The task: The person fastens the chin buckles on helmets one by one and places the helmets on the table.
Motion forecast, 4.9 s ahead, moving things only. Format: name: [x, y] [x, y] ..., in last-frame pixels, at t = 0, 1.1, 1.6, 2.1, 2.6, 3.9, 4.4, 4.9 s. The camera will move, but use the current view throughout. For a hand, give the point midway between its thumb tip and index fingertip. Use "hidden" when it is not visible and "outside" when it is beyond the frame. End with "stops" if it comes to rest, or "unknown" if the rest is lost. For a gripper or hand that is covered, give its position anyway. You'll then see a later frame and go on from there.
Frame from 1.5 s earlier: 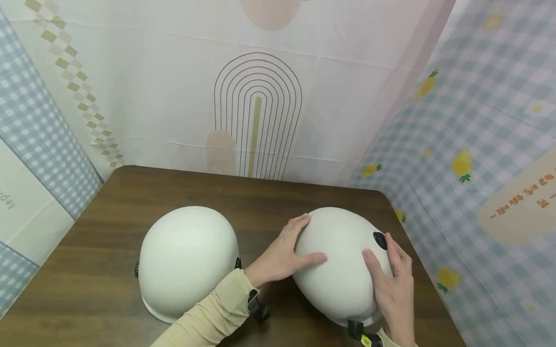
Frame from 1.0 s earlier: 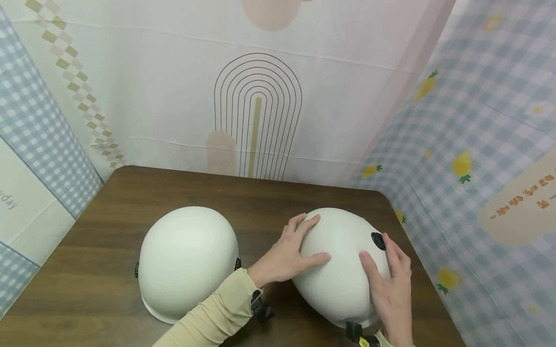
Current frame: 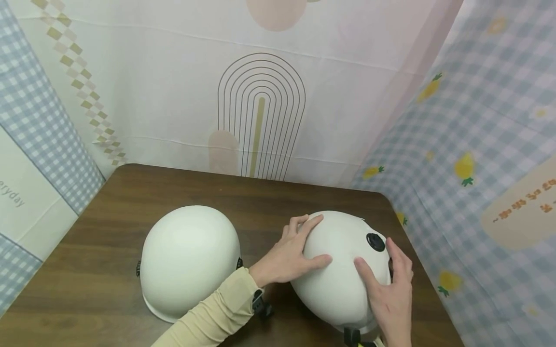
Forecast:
white helmet with chin strap: [341, 270] [340, 273] [344, 273] [340, 272] [340, 272] [329, 272] [326, 273] [323, 272]
left hand: [328, 234] [326, 235] [323, 240] [317, 244] [321, 237] [358, 254] [350, 254] [340, 251]
right hand: [374, 247] [377, 250] [378, 248] [366, 246] [364, 247] [355, 252] [359, 258] [362, 268]

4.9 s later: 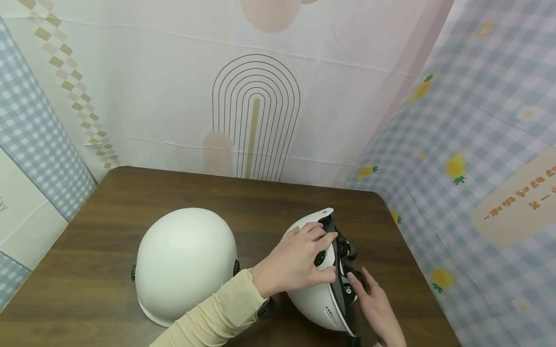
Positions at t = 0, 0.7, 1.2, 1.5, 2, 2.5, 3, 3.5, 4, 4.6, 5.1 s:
left hand: [337, 251] [323, 250] [319, 247] [314, 250] [303, 254] [302, 257] [301, 249] [295, 242] [294, 249] stops
right hand: [359, 267] [348, 276] [350, 275] [353, 272] [360, 266] [360, 267] [363, 265] [375, 262] [383, 262] [405, 259] [423, 259]

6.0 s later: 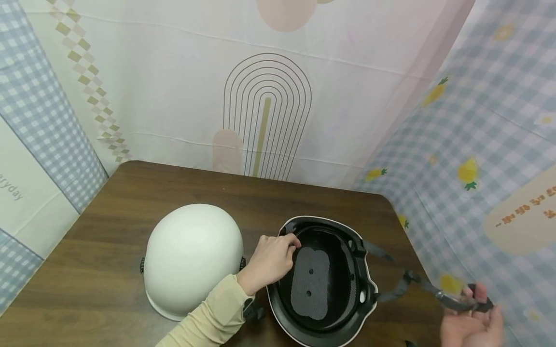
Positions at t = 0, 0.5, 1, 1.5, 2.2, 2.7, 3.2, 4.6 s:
left hand: [299, 247] [305, 249] [307, 245] [305, 232] [303, 225] [305, 228] [308, 234] [312, 247]
right hand: [493, 303] [486, 301] [444, 275] [401, 260] [340, 249] [330, 245] [323, 244] [319, 253]

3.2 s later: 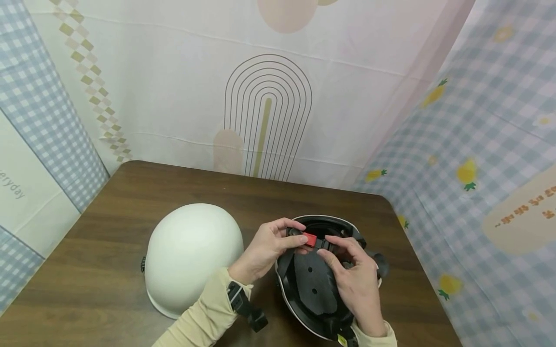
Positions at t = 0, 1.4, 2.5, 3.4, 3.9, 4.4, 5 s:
left hand: [308, 234] [312, 246] [306, 243] [284, 233] stops
right hand: [324, 243] [320, 252] [334, 257] [283, 283] [281, 276] [286, 271] [293, 266]

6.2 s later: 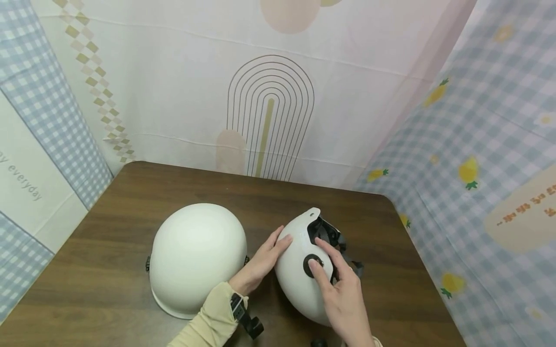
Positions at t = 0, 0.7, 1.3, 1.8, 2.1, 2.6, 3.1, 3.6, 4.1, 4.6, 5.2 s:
right hand: [315, 248] [327, 244] [324, 244] [333, 239] [338, 236] [346, 233] [346, 229] [348, 228] [352, 230] [354, 230] [357, 230]

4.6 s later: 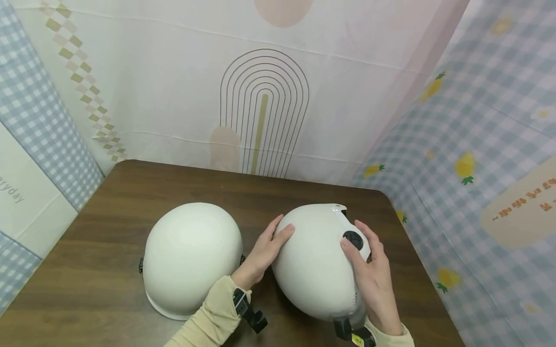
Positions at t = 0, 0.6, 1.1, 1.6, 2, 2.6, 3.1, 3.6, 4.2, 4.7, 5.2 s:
right hand: [350, 228] [353, 228] [355, 228] [360, 231] [361, 231] [366, 234] [367, 236] [368, 239] [369, 241] [359, 243] [351, 247]

